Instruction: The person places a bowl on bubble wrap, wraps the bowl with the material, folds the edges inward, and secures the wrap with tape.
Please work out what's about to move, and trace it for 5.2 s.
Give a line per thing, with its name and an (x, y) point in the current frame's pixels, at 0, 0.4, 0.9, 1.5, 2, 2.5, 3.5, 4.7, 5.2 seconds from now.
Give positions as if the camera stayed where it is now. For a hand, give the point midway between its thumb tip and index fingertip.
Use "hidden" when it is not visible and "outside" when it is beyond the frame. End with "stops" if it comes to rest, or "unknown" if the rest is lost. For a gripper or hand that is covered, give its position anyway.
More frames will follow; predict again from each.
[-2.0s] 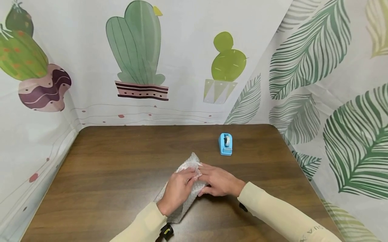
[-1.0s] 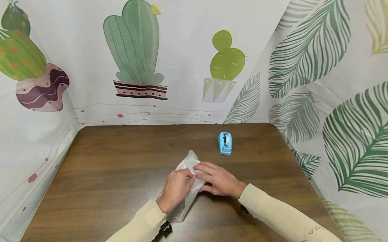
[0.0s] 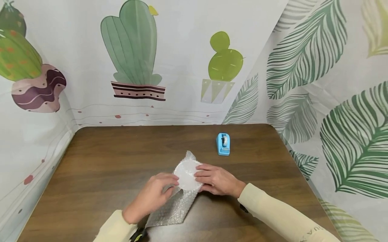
left hand: (178, 187) (163, 202) (164, 215) (179, 201) (182, 183) (185, 178) (182, 174) stops
right hand: (199, 186) (200, 186) (200, 186) (199, 187) (198, 188) (198, 188) (198, 189) (190, 193) (190, 191)

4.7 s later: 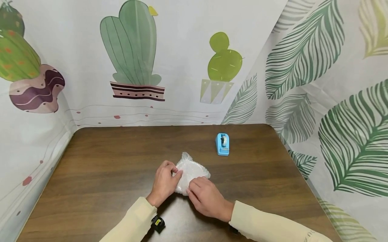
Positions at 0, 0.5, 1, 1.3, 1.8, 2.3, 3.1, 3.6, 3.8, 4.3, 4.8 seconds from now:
left hand: (181, 174) (180, 174) (179, 173) (181, 170) (180, 178) (180, 186) (184, 188) stops
right hand: (190, 193) (190, 192) (192, 191) (192, 190) (193, 188) (191, 188) (196, 179) (229, 142) (229, 145) stops

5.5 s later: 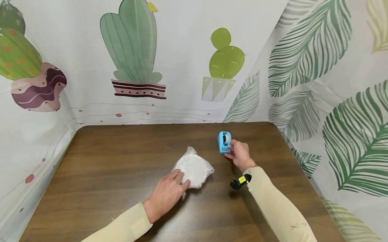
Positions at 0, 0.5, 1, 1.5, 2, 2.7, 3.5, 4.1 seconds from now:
piece of clear tape: hidden (228, 143) (226, 147) (226, 150) (224, 153) (196, 158) (187, 158) (188, 157)
left hand: (184, 186) (183, 186) (184, 185) (184, 185) (184, 184) (188, 185) (184, 156) (186, 159)
right hand: (232, 144) (232, 145) (230, 150) (230, 153) (226, 156) (199, 160) (192, 163) (192, 163)

